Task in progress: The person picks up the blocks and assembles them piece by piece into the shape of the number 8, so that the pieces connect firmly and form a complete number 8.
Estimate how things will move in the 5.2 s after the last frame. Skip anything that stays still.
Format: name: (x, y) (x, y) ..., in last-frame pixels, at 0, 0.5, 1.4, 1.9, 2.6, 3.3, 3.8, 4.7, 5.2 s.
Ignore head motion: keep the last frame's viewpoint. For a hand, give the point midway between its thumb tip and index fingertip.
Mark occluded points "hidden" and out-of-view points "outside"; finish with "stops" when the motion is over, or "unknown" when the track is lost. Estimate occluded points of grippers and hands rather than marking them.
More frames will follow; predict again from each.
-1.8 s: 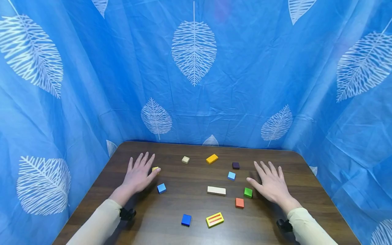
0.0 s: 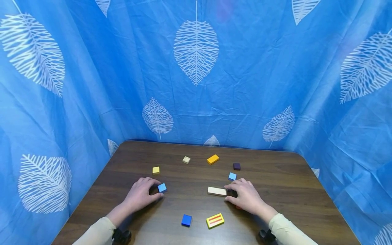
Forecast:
long cream wooden block: (217, 191) (217, 191) (217, 191) (217, 191) (207, 186) stops
light blue cube: (162, 188) (162, 188) (162, 188) (162, 187) (162, 187) (161, 188) (169, 180) (192, 178) (193, 178)
left hand: (162, 190) (161, 192) (160, 191) (161, 191) (161, 190) (160, 191) (168, 182) (190, 179) (192, 179)
right hand: (226, 195) (226, 194) (225, 194) (224, 193) (215, 189) stops

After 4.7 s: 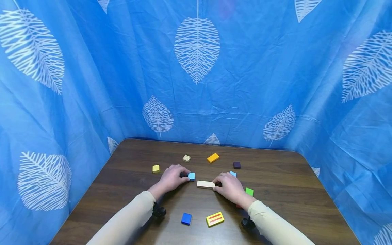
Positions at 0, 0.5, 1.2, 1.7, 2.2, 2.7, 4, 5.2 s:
left hand: (190, 178) (192, 178) (194, 178) (194, 179) (194, 178) (193, 177) (158, 166) (154, 169)

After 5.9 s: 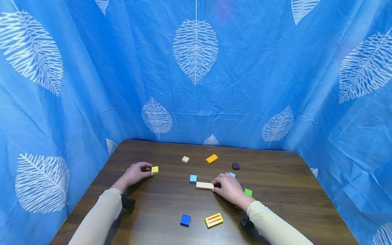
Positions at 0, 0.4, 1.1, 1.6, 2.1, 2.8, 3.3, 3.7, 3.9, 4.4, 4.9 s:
yellow cube: (155, 169) (155, 170) (155, 170) (157, 170) (163, 171) (176, 181) (184, 187) (187, 189) (189, 191) (191, 191) (192, 191)
left hand: (153, 170) (153, 171) (153, 171) (155, 171) (162, 172) (175, 182) (182, 188) (186, 191) (187, 192) stops

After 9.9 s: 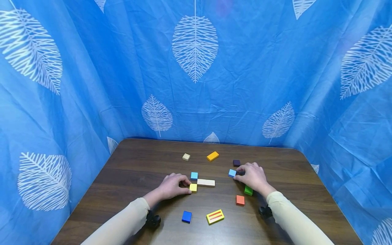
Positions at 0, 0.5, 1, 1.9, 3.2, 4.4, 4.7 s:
light blue cube: (232, 174) (232, 173) (230, 173) (220, 175) (217, 177) stops
right hand: (237, 175) (237, 176) (235, 175) (225, 177) (222, 180) stops

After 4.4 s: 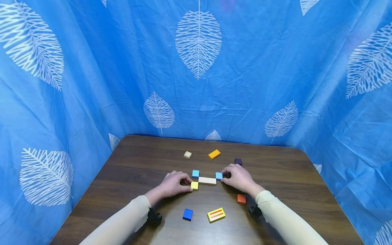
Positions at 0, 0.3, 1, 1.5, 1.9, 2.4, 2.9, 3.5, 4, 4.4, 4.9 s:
right hand: (223, 179) (223, 179) (223, 180) (224, 178) (229, 171) (236, 170) (242, 175) (247, 185) (252, 189) stops

